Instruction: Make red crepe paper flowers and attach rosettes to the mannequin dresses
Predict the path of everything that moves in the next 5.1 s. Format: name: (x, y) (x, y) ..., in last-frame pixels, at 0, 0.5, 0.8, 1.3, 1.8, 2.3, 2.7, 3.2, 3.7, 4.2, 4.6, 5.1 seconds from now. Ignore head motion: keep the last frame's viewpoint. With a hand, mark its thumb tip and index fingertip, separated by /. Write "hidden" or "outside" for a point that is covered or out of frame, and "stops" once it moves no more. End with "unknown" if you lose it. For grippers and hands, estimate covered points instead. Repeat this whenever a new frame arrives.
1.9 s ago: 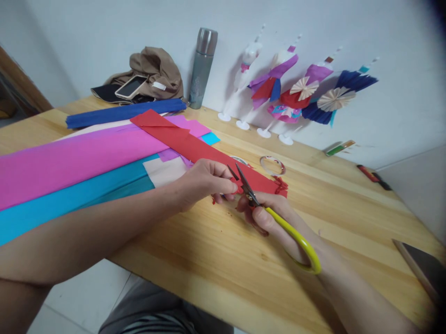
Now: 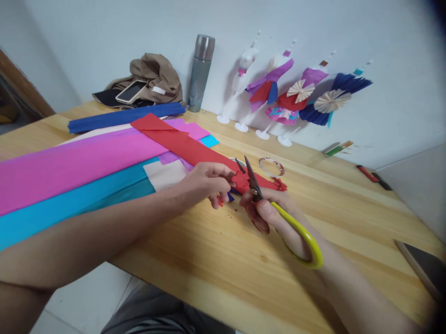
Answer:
scissors with yellow and red handles: (265, 202) (257, 206) (258, 206) (258, 206) (259, 206) (258, 206) (258, 207) (257, 207) (258, 209) stops
small red crepe paper flower piece: (240, 182) (235, 181) (235, 182) (234, 179) (233, 178) (232, 177) (231, 176) (231, 176) (233, 179) (235, 183) (235, 186) (234, 187)
left hand: (231, 189)/(235, 187) (239, 183)/(234, 194) (238, 184)/(234, 194) (236, 182)/(232, 190) (234, 180)/(232, 189) (234, 180)/(232, 189) (235, 180)/(231, 188) (233, 180)/(230, 189) (235, 181)/(230, 190) (236, 187)/(233, 194) (234, 190)/(231, 198) (233, 191)/(230, 199)
right hand: (256, 200)/(248, 213) (247, 203)/(240, 215) (248, 204)/(244, 220) (248, 204)/(237, 217) (249, 206)/(239, 218) (249, 206)/(251, 224) (248, 203)/(248, 224) (247, 204)/(244, 222) (252, 204)/(243, 221) (246, 214)/(244, 220) (241, 213)/(242, 219) (241, 213)/(247, 223)

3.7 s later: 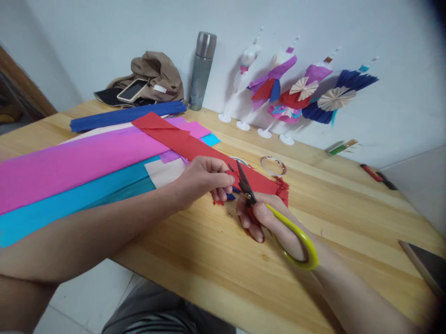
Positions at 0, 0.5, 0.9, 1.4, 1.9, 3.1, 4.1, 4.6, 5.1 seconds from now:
scissors with yellow and red handles: (259, 207) (257, 210) (257, 211) (256, 209) (258, 208) (284, 191) (273, 193) (273, 191) (270, 190)
small red crepe paper flower piece: (233, 177) (236, 182) (235, 184) (234, 186) (235, 183) (243, 188) (242, 192) stops
left hand: (236, 179)/(231, 188) (237, 186)/(233, 193) (235, 188)/(232, 197) (234, 189)/(230, 197) (236, 183)/(232, 191) (239, 190)/(234, 197) (239, 195)/(236, 200) stops
right hand: (252, 202)/(244, 219) (247, 212)/(244, 218) (241, 211)/(242, 218) (242, 212)/(248, 222) (242, 209)/(241, 219) (248, 192)/(259, 178) (239, 198)/(250, 184) (241, 198)/(248, 181) (242, 196)/(246, 182)

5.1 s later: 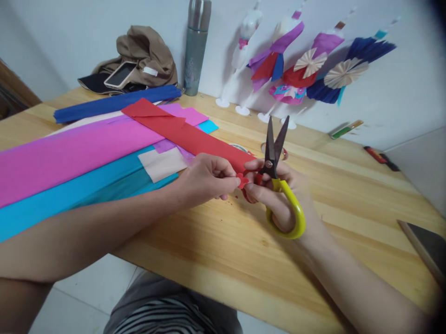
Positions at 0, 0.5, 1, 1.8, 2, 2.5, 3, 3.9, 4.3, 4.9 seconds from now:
scissors with yellow and red handles: (272, 176) (271, 176) (271, 177) (274, 174) (273, 174) (272, 176) (272, 183) (200, 215) (182, 222) (186, 218)
small red crepe paper flower piece: (242, 181) (242, 182) (241, 183) (240, 180) (239, 182) (232, 167) (208, 145) (204, 123) (217, 153) (217, 155)
small red crepe paper clippings: hidden hidden hidden hidden hidden (216, 190) (216, 190) (216, 190) (216, 190) (275, 196)
left hand: (238, 183)/(234, 189) (239, 183)/(233, 191) (238, 186)/(234, 193) (235, 176)/(235, 186) (241, 168)/(234, 182) (229, 165)/(226, 173) (213, 137)/(206, 145) (204, 122)/(200, 132) (215, 151)/(211, 161) (213, 153)/(210, 162)
right hand: (242, 184)/(246, 169) (241, 186)/(244, 170) (239, 186)/(247, 173) (241, 181)/(252, 169) (241, 181)/(251, 169) (245, 178)/(251, 174) (251, 191)/(268, 187) (206, 226)/(199, 195) (208, 224)/(191, 217) (287, 216)/(272, 198)

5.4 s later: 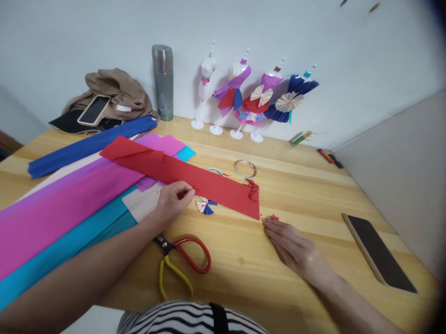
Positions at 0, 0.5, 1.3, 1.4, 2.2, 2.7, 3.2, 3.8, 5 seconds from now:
small red crepe paper flower piece: (196, 191) (196, 190) (199, 186) (205, 185) (258, 159) (250, 164) (250, 164) (248, 164) (244, 168)
crumpled red crepe paper offcut: (252, 189) (266, 200) (278, 222) stops
small red crepe paper clippings: (272, 218) (276, 227) hidden hidden hidden hidden hidden hidden hidden
left hand: (193, 191)/(191, 198) (194, 190)/(191, 198) (197, 187)/(195, 194) (203, 184)/(201, 193) (259, 148)/(252, 165) (249, 168)/(244, 176) (244, 170)/(243, 179) (246, 160)/(242, 174) (241, 173)/(241, 178)
right hand: (273, 240)/(262, 231) (261, 202)/(253, 194) (278, 218)/(269, 210) (263, 216)/(256, 208) (263, 154)/(264, 163) (250, 160)/(250, 167) (251, 166)/(252, 165) (250, 161)/(250, 168) (248, 168)/(245, 173)

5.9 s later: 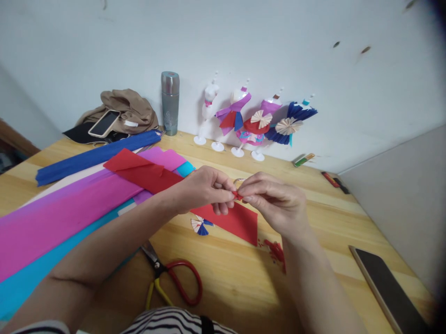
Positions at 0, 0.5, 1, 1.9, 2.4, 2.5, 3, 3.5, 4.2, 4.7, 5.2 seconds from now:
small red crepe paper flower piece: (238, 196) (233, 193) (239, 191) (239, 189) (239, 188) (239, 188) (239, 186) (239, 183) (242, 183) (221, 166) (176, 197)
left hand: (234, 200)/(235, 198) (236, 191)/(234, 198) (235, 190)/(236, 198) (234, 189)/(237, 198) (232, 188)/(230, 197) (232, 188)/(230, 198) (243, 192)/(246, 188) (240, 188)/(238, 195) (249, 192)/(245, 191) (221, 170)/(217, 178) (178, 199)/(176, 201)
right hand: (242, 195)/(236, 198) (242, 195)/(231, 200) (241, 192)/(237, 188) (240, 188)/(241, 195) (242, 192)/(241, 194) (241, 191)/(242, 196) (242, 184)/(242, 192) (247, 187)/(243, 188) (243, 186)/(246, 193) (197, 255)/(201, 252) (174, 312)/(161, 270)

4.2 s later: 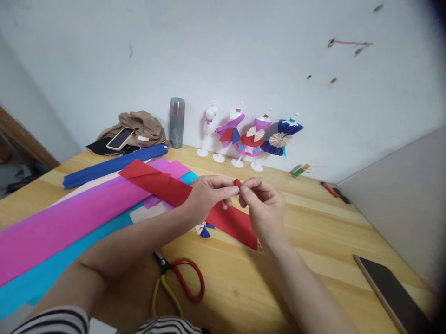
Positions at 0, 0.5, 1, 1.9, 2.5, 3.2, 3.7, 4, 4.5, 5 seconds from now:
scissors with yellow and red handles: (170, 273) (170, 273) (172, 276) (202, 261) (222, 251) stops
small red crepe paper flower piece: (237, 184) (218, 168) (183, 196) (195, 224) (204, 235) stops
left hand: (242, 190)/(240, 190) (218, 171)/(216, 177) (184, 198)/(182, 200) (196, 226)/(191, 230) (203, 239)/(203, 242) (203, 244)/(205, 245) stops
right hand: (238, 186)/(241, 192) (200, 243)/(204, 241) (179, 305)/(167, 266) unknown

